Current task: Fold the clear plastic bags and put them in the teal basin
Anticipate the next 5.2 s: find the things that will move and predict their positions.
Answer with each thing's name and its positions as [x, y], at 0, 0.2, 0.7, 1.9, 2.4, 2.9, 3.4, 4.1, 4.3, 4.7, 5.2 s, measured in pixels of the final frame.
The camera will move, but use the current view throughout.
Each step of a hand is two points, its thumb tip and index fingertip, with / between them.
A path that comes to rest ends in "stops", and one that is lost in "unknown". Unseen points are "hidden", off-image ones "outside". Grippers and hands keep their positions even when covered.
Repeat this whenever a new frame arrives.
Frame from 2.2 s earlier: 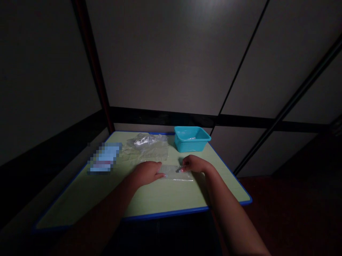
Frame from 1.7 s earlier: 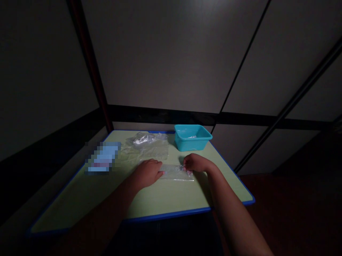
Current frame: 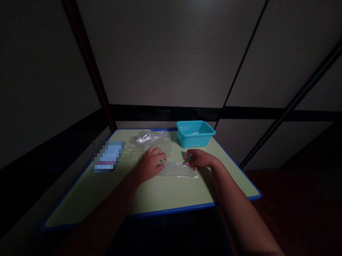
left hand: [164, 164]/[166, 163] [164, 167]/[166, 167] [164, 164]/[169, 161] [166, 173]/[168, 165] [144, 149]/[133, 139] [169, 169]/[170, 149] [170, 173]/[173, 158] [172, 177]/[173, 159] [174, 177]/[172, 157] [181, 181]/[172, 156] [179, 180]/[172, 159]

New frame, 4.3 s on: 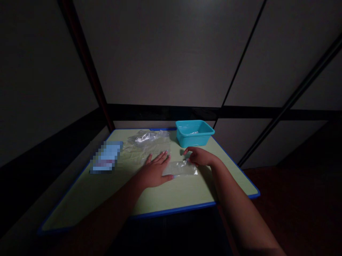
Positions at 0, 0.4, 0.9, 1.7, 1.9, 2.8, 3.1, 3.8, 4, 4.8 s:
clear plastic bag: [174, 168] [174, 168] [174, 168] [176, 167] [177, 166] [179, 163] [179, 162] [182, 167] [182, 168] [179, 162]
left hand: [174, 177]/[172, 157] [181, 181]/[172, 156] [180, 180]/[172, 159] [181, 181]/[172, 159] [182, 182]/[174, 159] [177, 174]/[177, 161] stops
right hand: [189, 161]/[184, 156] [188, 159]/[185, 155] [184, 161]/[185, 157] [185, 155]/[186, 151] [184, 153]/[186, 150] [189, 139]/[178, 151] [191, 158]/[178, 150] [193, 172]/[178, 162] [191, 173]/[179, 166] [182, 165]/[181, 163]

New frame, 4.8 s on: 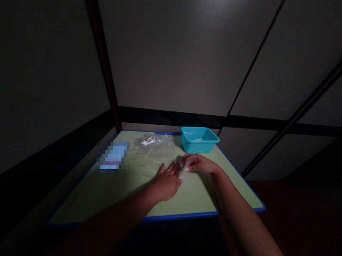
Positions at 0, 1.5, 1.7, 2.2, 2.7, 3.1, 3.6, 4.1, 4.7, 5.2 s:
clear plastic bag: [183, 168] [173, 170] [171, 170] [170, 169] [169, 171] [166, 172] [165, 172] [165, 172] [166, 173] [170, 177]
left hand: [182, 180]/[182, 166] [173, 156]/[166, 164] [171, 157]/[165, 164] [167, 155]/[162, 163] [161, 163]/[157, 167] [157, 164]/[153, 168] [155, 164]/[153, 168] [157, 162]/[156, 165] [160, 161]/[159, 158] [169, 169]/[174, 160]
right hand: [187, 171]/[185, 169] [175, 171]/[174, 165] [176, 169]/[175, 165] [175, 171]/[170, 159] [175, 173]/[171, 163] [173, 173]/[170, 163] [171, 172]/[172, 166] [171, 171]/[171, 170] [172, 174]/[172, 173] [173, 174]/[173, 173]

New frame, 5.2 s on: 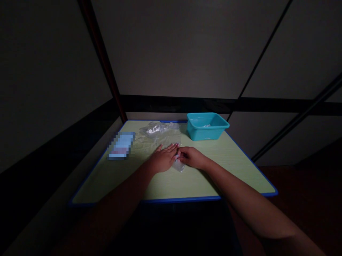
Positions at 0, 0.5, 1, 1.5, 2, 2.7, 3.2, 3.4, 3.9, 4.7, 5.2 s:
left hand: [176, 156]/[180, 147] [179, 161]/[180, 148] [183, 167]/[180, 148] [185, 171]/[180, 147] [186, 172]/[179, 147] [171, 148]/[167, 140] [168, 139]/[169, 139] [169, 140]/[170, 141] [174, 150]/[169, 135] [176, 156]/[174, 150] [177, 153]/[175, 149]
right hand: [180, 160]/[179, 159] [181, 165]/[181, 154] [185, 163]/[182, 145] [185, 161]/[182, 143] [183, 160]/[181, 144] [185, 159]/[182, 145] [183, 170]/[180, 144] [182, 167]/[181, 142] [186, 170]/[183, 142] [189, 164]/[191, 155] [191, 163]/[190, 160]

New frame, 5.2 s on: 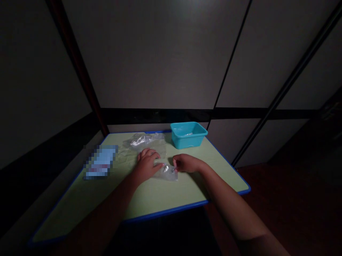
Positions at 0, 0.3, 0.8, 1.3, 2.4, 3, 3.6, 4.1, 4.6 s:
clear plastic bag: [166, 172] [166, 173] [166, 171] [163, 168] [167, 167] [166, 171] [169, 175] [172, 170] [179, 159]
left hand: [162, 164]/[160, 159] [165, 167]/[165, 161] [168, 165]/[165, 168] [167, 158]/[165, 158] [167, 160]/[171, 165] [170, 166]/[174, 165] [174, 169]/[177, 172] [173, 172]/[177, 171] [169, 157]/[169, 162]
right hand: [176, 172]/[176, 169] [174, 167]/[174, 165] [172, 159]/[172, 154] [170, 158]/[172, 158] [173, 154]/[175, 154] [170, 158]/[172, 158] [170, 155]/[172, 158] [174, 152]/[175, 155] [185, 142]/[185, 145]

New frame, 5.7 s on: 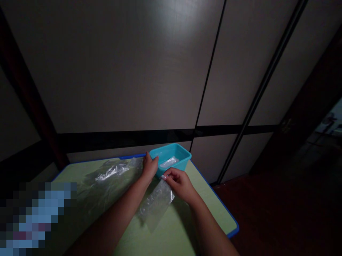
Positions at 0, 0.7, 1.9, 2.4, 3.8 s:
clear plastic bag: [157, 203] [179, 147] [170, 159] [172, 161] [170, 164]
right hand: [163, 177]/[164, 179] [185, 132]/[187, 135] [168, 148]/[168, 148] [172, 149]/[172, 151] [177, 155]/[172, 151]

